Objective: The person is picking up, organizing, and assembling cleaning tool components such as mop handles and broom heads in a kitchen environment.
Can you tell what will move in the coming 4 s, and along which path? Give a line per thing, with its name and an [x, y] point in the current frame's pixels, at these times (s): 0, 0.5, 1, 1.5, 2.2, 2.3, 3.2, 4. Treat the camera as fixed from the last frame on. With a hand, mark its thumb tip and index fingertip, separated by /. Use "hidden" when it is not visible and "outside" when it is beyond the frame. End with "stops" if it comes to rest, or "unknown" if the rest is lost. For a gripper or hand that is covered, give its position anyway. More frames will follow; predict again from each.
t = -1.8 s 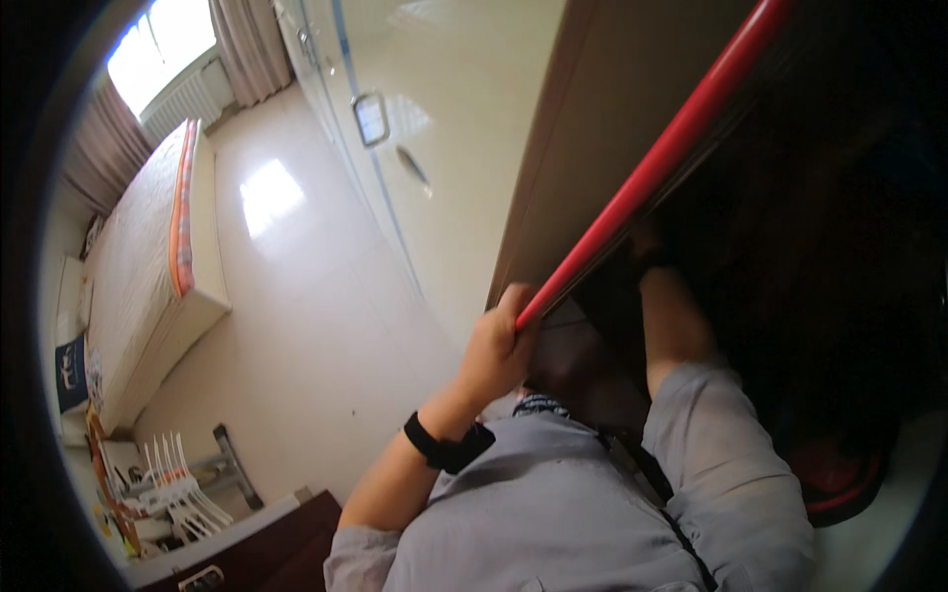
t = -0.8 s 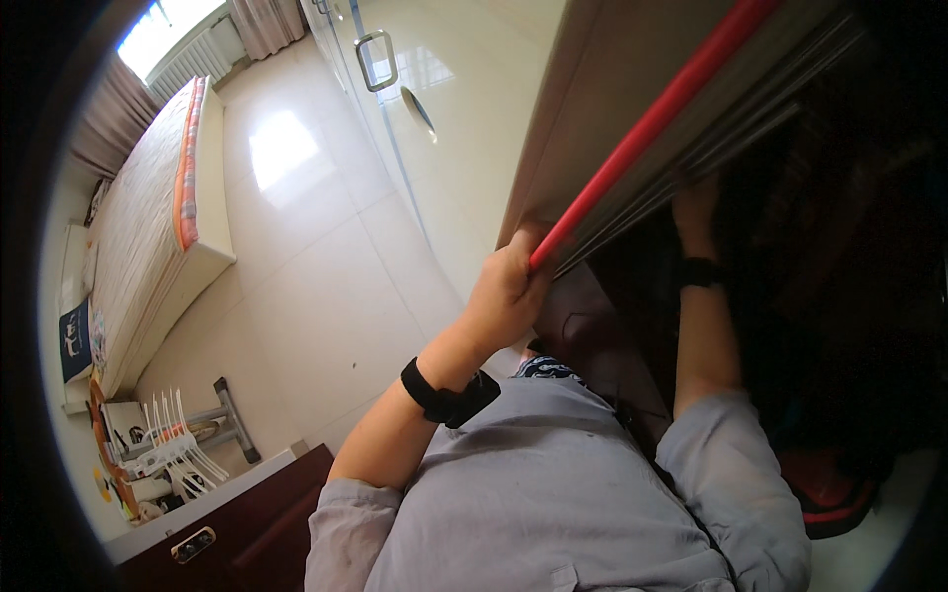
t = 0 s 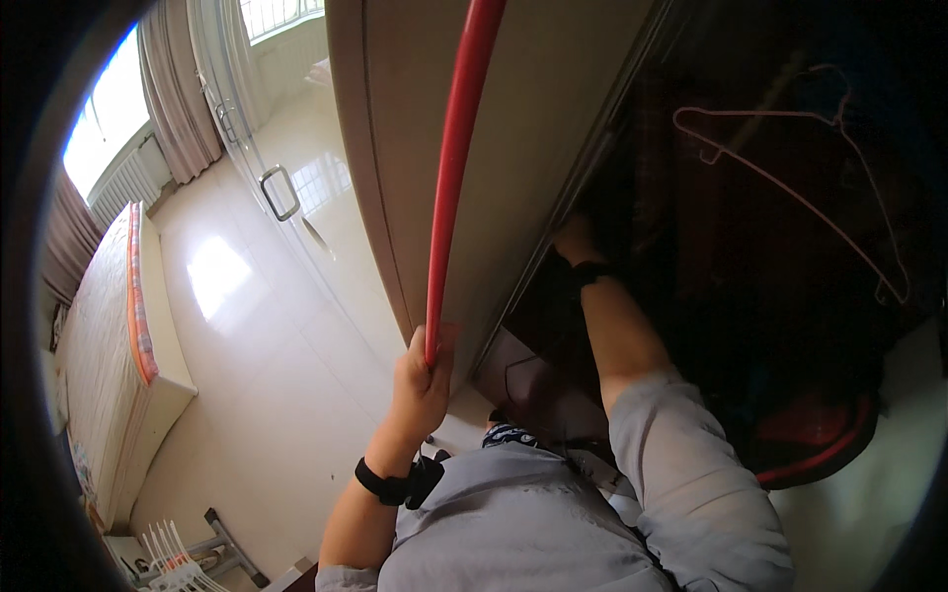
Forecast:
red pole: [452, 163] [462, 234] [479, 127] [518, 167] [548, 43] [572, 48] hidden hidden
left hand: [444, 339]/[455, 331] [441, 349]/[448, 336] [444, 309]/[457, 292] [509, 266]/[513, 277] [564, 172]/[554, 173] [562, 186]/[554, 177] [579, 500]/[573, 487] outside
right hand: [543, 218]/[559, 197] [543, 213]/[561, 186] [535, 204]/[576, 174] [603, 386]/[604, 354] [660, 532]/[668, 514] [650, 544]/[658, 528] outside outside

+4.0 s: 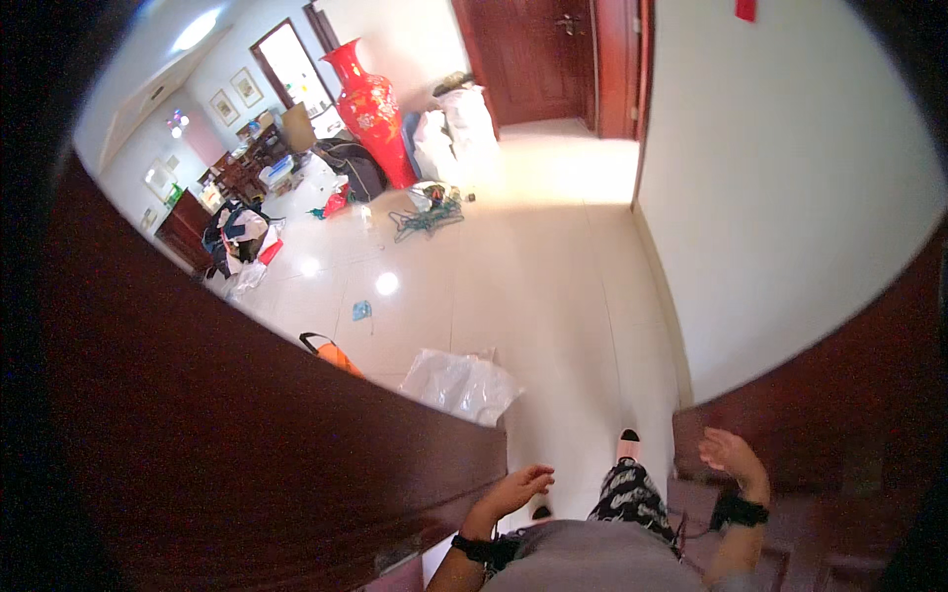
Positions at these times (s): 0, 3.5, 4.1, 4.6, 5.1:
left hand: [549, 474]/[551, 470] [321, 90]/[319, 87] [289, 107]/[291, 108] [280, 136]/[279, 137] [281, 127]/[280, 129]
right hand: [707, 439]/[706, 430] [427, 135]/[431, 135] [314, 134]/[313, 136] [348, 138]/[347, 138] [321, 127]/[322, 131]

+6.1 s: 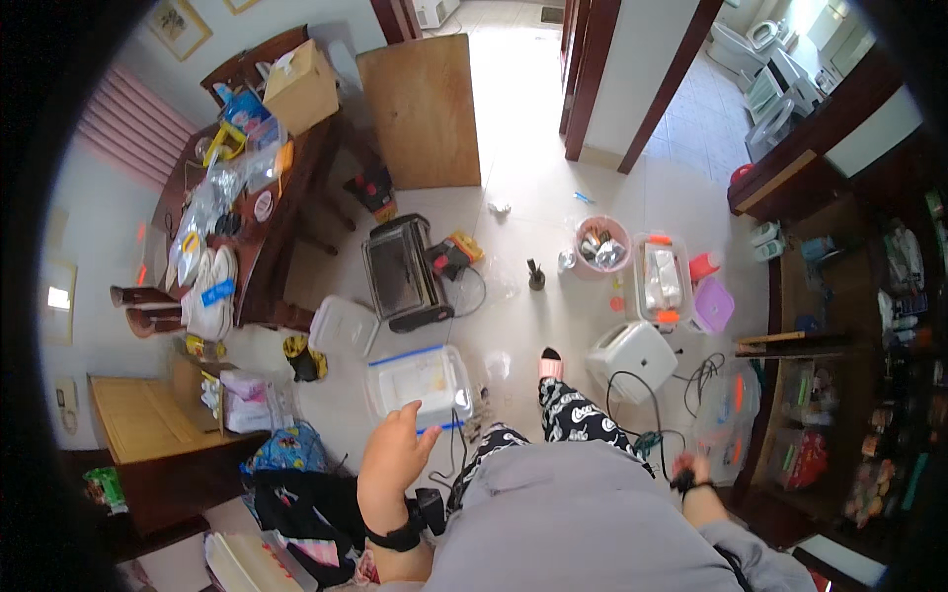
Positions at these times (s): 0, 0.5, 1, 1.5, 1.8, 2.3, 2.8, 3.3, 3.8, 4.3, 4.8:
left hand: [432, 422]/[417, 394] [390, 255]/[375, 245] [411, 125]/[403, 121] [512, 4]/[513, 9] outside outside outside outside outside outside outside
right hand: [699, 457]/[695, 457] [624, 182]/[638, 176] [654, 255]/[645, 258] [596, 64]/[592, 67] [553, 11]/[550, 15] [532, 7]/[530, 7] outside outside outside outside outside

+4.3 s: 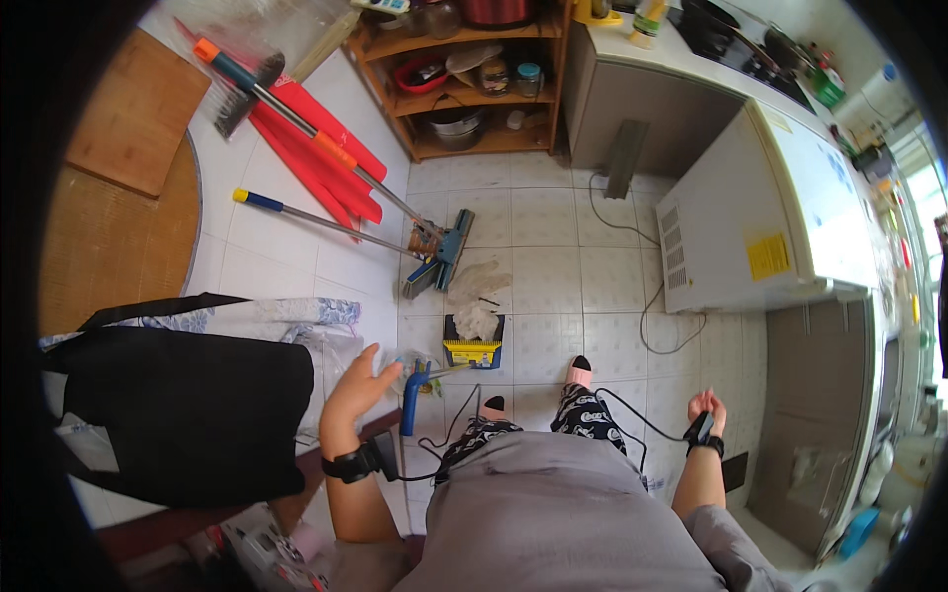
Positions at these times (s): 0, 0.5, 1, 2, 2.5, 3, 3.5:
blue broom with yellow-tipped handle: [341, 228] [341, 228] [341, 228] [401, 298] [524, 266] [546, 197] [563, 214]
blue and yellow long-handled dustpan: [471, 352] [471, 352] [464, 357] [463, 370] [469, 361] [473, 340] [479, 323]
left hand: [399, 362]/[375, 341] [436, 389]/[417, 376] [414, 358]/[389, 352] [409, 346]/[393, 347] [415, 359]/[402, 362] [425, 318]/[411, 327] [415, 296]/[405, 309]
right hand: [711, 389]/[711, 384] [602, 255]/[602, 253] [362, 228]/[356, 237] [377, 263]/[376, 260] [554, 235]/[539, 244] [551, 218]/[554, 223] [576, 258]/[582, 264]

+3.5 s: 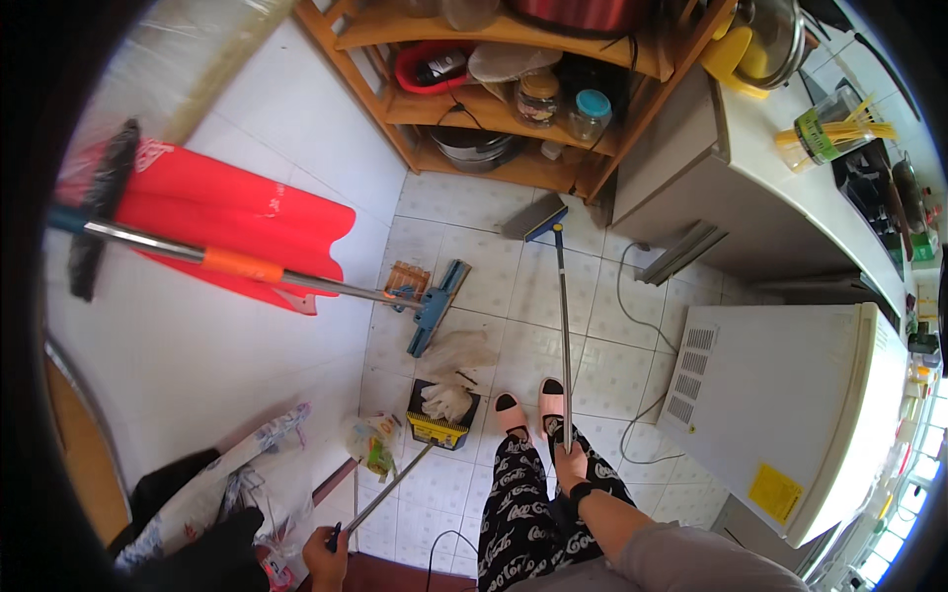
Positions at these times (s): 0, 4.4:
blue broom with yellow-tipped handle: [566, 340] [504, 258]
blue and yellow long-handled dustpan: [437, 431] [439, 397]
left hand: [344, 530]/[335, 532] [273, 490]/[284, 488]
right hand: [559, 438]/[565, 442] [525, 311]/[529, 313]

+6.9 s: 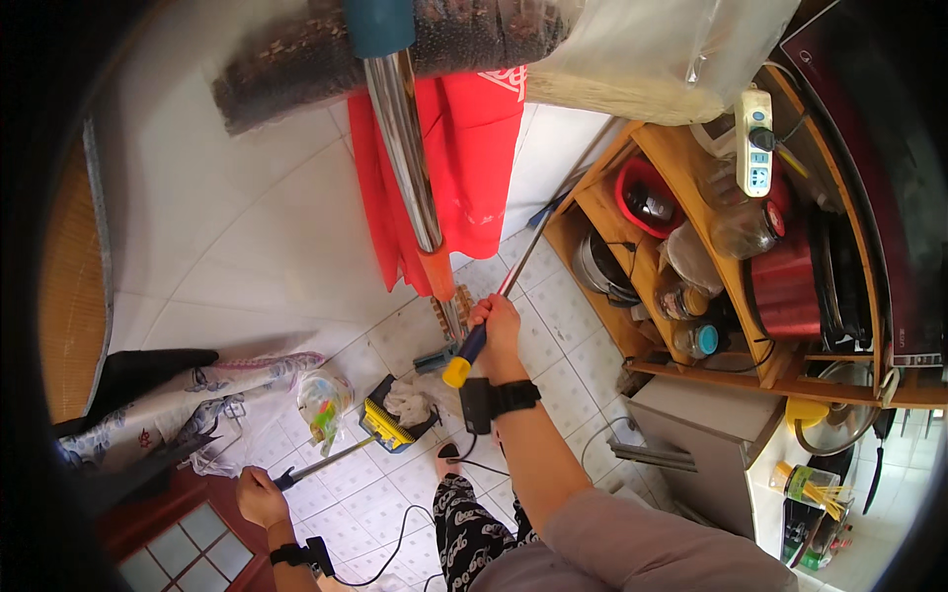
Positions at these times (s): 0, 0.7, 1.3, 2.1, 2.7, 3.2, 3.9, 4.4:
blue broom with yellow-tipped handle: [507, 284] [542, 228] [543, 253] [533, 266] [519, 263] [520, 228] [515, 257] hidden
blue and yellow long-handled dustpan: [382, 429] [358, 447] [349, 463] [352, 467] [343, 483] [341, 476] [354, 459] [354, 476]
left hand: [253, 464]/[260, 475] [261, 480]/[267, 489] [266, 484]/[271, 493] [269, 487]/[272, 495] [274, 506]/[278, 511] [277, 514]/[283, 520] [279, 509]/[284, 513] [281, 520]/[285, 522]
right hand: [487, 290]/[488, 297] [558, 199]/[548, 210] [568, 224]/[574, 233] [560, 236]/[561, 248] [517, 227]/[516, 224] [514, 226]/[516, 231] [506, 236]/[507, 248] [527, 235]/[524, 244]

